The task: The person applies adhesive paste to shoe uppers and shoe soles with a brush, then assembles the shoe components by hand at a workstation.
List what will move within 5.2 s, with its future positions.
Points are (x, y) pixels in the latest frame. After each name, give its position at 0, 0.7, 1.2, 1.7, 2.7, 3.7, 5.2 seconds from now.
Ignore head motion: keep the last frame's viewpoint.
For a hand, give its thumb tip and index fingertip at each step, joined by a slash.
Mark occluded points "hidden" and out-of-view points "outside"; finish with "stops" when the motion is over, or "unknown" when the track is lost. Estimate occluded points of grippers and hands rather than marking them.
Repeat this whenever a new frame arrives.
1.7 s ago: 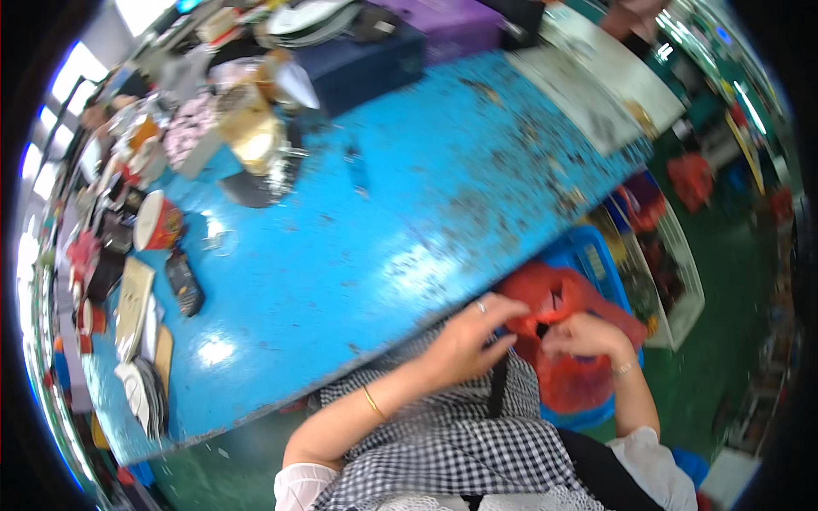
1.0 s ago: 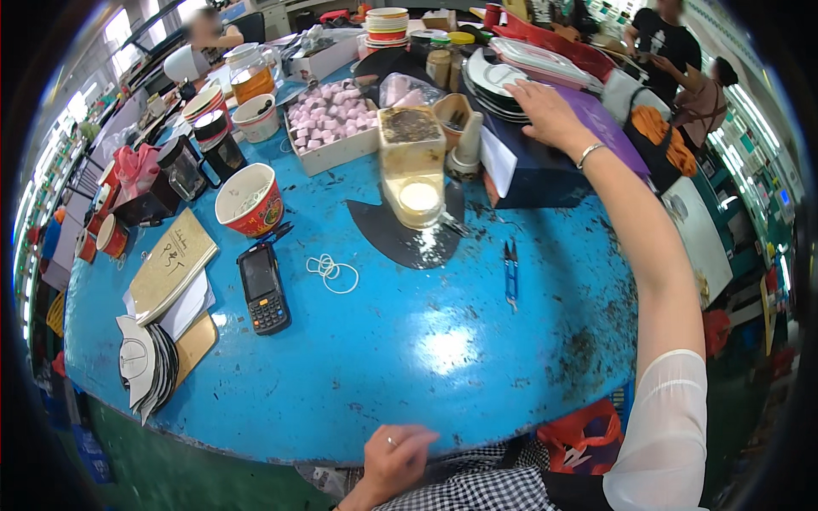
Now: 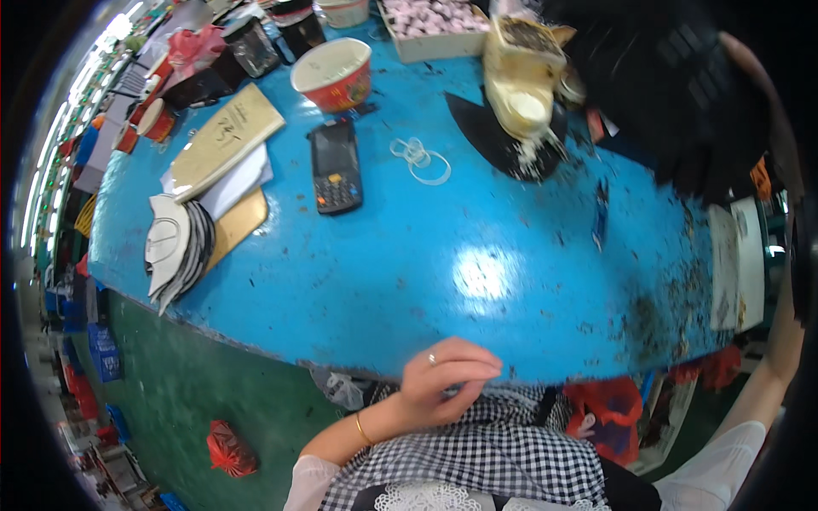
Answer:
stack of white-lined shoe uppers: (671, 96) (494, 352) (536, 318) stops
black ribbon tape: (548, 433) (548, 433) (549, 420) (544, 434) (540, 415) (526, 439) (454, 239)
black shoe upper with white lining: hidden (502, 341) (543, 315) stops
left hand: (481, 375)/(494, 366) (449, 361)/(473, 321) (484, 288)/(474, 230) (526, 435)/(526, 425) (506, 426)/(506, 420) (534, 462)/(534, 446) (437, 248)/(431, 247)

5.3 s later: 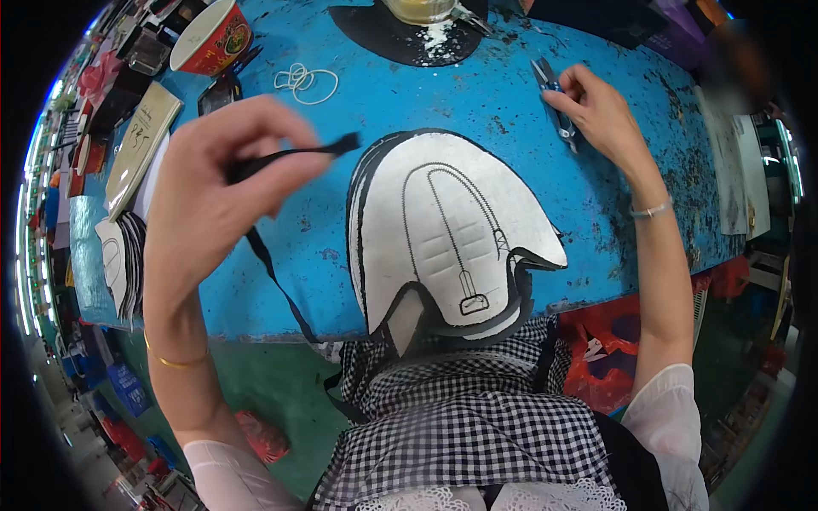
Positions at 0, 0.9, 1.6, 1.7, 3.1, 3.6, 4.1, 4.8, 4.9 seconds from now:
black ribbon tape: (307, 152) (455, 243) (451, 233) (451, 235) (462, 262) (457, 252) (456, 250) (387, 116) (406, 125)
blue thread snips: (556, 102) (496, 265) (496, 213) (490, 212) (560, 268) (501, 261) (491, 228) (448, 312) (435, 316)
left hand: (308, 171)/(302, 168) (447, 246)/(440, 228) (426, 216)/(431, 202) (426, 215)/(432, 201) (457, 272)/(456, 257) (435, 241)/(429, 225) (426, 235)/(421, 227) (330, 121)/(337, 123) (365, 135)/(355, 144)
right hand: (549, 91)/(569, 96) (515, 275)/(519, 264) (492, 235)/(509, 205) (482, 232)/(500, 204) (564, 270)/(563, 249) (510, 270)/(508, 253) (484, 243)/(497, 216) (471, 290)/(453, 258) (467, 290)/(458, 265)

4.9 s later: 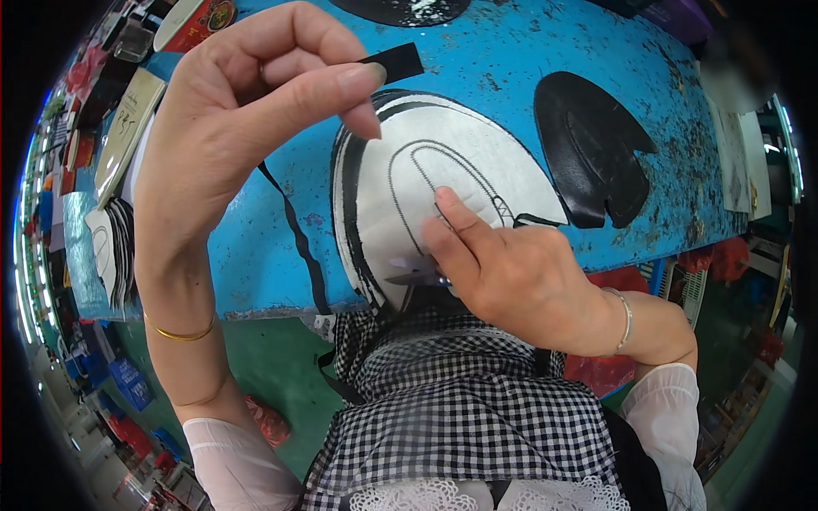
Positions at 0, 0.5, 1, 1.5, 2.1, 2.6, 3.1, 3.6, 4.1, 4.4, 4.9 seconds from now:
black ribbon tape: (390, 65) (444, 213) (443, 208) (444, 202) (386, 127) (389, 171) (448, 215) (444, 204) (446, 199) (447, 197) (458, 205)
blue thread snips: (428, 278) (679, 160) (495, 226) (492, 185) (444, 250) (677, 145) (608, 180) (506, 223) (495, 178) (520, 172) (504, 232)
black shoe upper with white lining: (447, 198) (616, 164) (586, 135) (586, 135) (586, 135) hidden hidden hidden hidden hidden hidden
black shoe upper with white lining: hidden (449, 198) (449, 198) (449, 198) (449, 198) (615, 140) (587, 138) stops
left hand: (344, 75)/(336, 88) (442, 223)/(442, 213) (419, 194)/(408, 177) (419, 187)/(413, 177) (391, 143)/(391, 139) (407, 180)/(416, 172) (443, 221)/(442, 209) (420, 184)/(412, 169) (424, 180)/(420, 169) (431, 184)/(426, 168) (440, 210)/(441, 189)
right hand: (463, 254)/(453, 226) (688, 161)/(680, 142) (515, 221)/(513, 207) (491, 198)/(491, 171) (471, 249)/(456, 225) (666, 154)/(653, 126) (594, 188)/(592, 167) (509, 230)/(507, 210) (487, 197)/(502, 167) (521, 191)/(527, 165) (515, 235)/(519, 218)

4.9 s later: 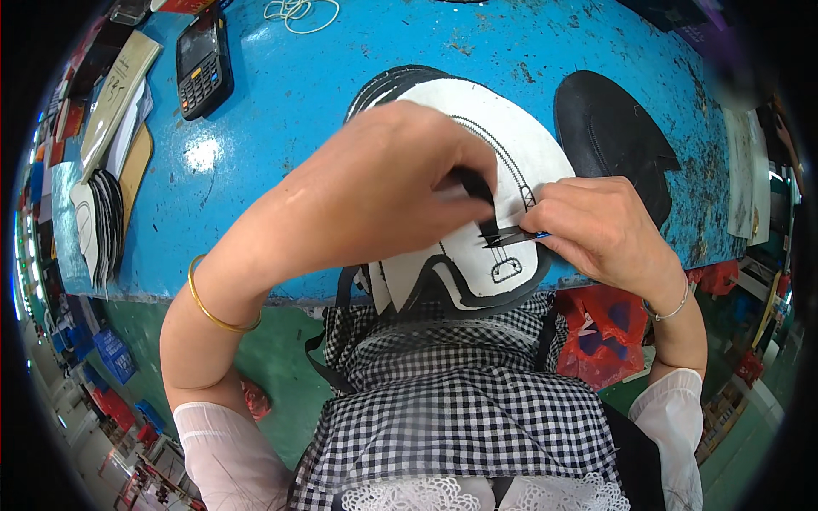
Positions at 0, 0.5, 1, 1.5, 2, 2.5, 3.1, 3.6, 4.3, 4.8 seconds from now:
black ribbon tape: (481, 202) (482, 200) (474, 198) (472, 196) (506, 221) (540, 312) (569, 321) (593, 340) (444, 203) (474, 199)
blue thread snips: (524, 235) (516, 195) (523, 219) (587, 181) (553, 188) (641, 298) (745, 264) (688, 337) (618, 178) (543, 220)
left hand: (460, 206)/(464, 183) (455, 180)/(460, 164) (447, 174)/(456, 161) (438, 183)/(463, 160) (494, 221)/(472, 217) (502, 312)/(497, 315) (407, 376)/(412, 379) (457, 394)/(486, 322) (469, 250)/(470, 227) (465, 209)/(466, 195)
right hand: (534, 239)/(542, 223) (534, 200)/(536, 185) (538, 208)/(540, 196) (561, 191)/(564, 176) (532, 203)/(531, 186) (559, 322)/(568, 312) (731, 266)/(715, 266) (643, 360)/(646, 334) (593, 201)/(589, 191) (549, 222)/(550, 208)

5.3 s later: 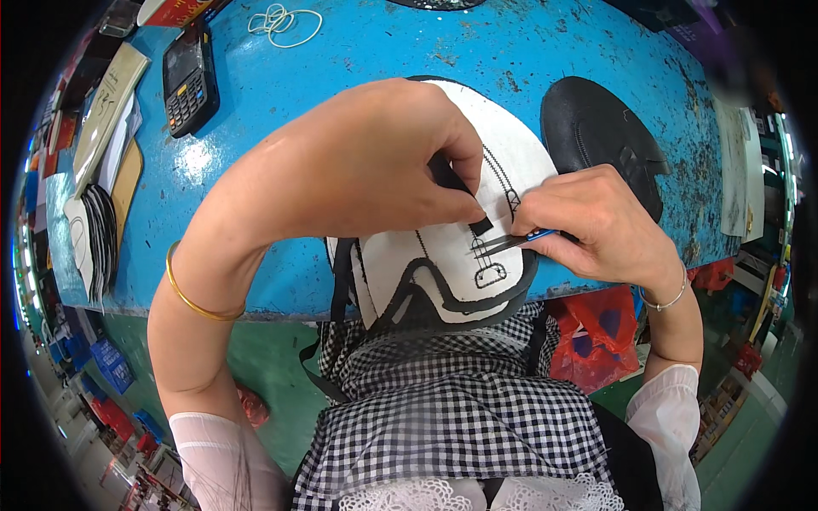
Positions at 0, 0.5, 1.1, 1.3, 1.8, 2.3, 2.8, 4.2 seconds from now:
black ribbon tape: (463, 198) (556, 257) (587, 322) (591, 356) (581, 373) (520, 355) (463, 303) (429, 271)
blue thread snips: (521, 239) (635, 235) (674, 302) (707, 330) (722, 369) (602, 423) (547, 330) (532, 118)
left hand: (449, 206)/(443, 190) (528, 269)/(532, 263) (554, 357)/(554, 343) (533, 401)/(564, 366) (496, 427)/(556, 374) (535, 391)/(542, 365) (470, 336)/(474, 318) (413, 302)/(431, 286)
right hand: (528, 240)/(529, 224) (572, 253)/(566, 234) (595, 315)/(605, 295) (640, 322)/(639, 305) (679, 322)/(679, 307) (556, 359)/(553, 365) (500, 343)/(506, 326) outside

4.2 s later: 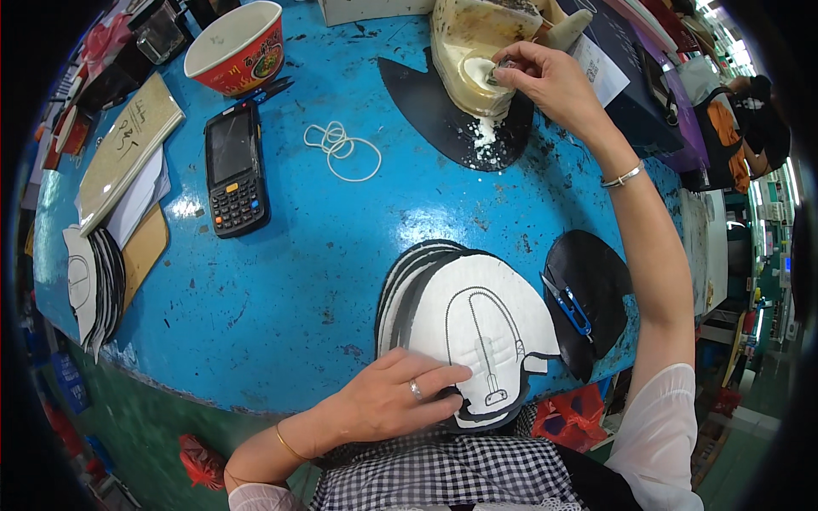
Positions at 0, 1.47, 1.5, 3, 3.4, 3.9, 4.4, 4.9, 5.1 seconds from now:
black ribbon tape: (450, 388) (447, 367) (447, 366) (477, 357) (475, 345) (482, 342) stops
blue thread snips: (567, 304) (567, 304) (567, 304) (588, 303) (564, 354) (524, 362) (521, 347) (520, 361) (519, 361)
small glue brush: (498, 73) (514, 372) (512, 377) hidden hidden hidden hidden hidden hidden
right hand: (499, 72)/(501, 62) (510, 375)/(508, 355) (512, 379)/(509, 360) (587, 286)/(588, 282) (542, 352)/(545, 341) (525, 356)/(526, 346) (520, 340)/(524, 331) (525, 348)/(529, 341) (528, 344)/(528, 341)

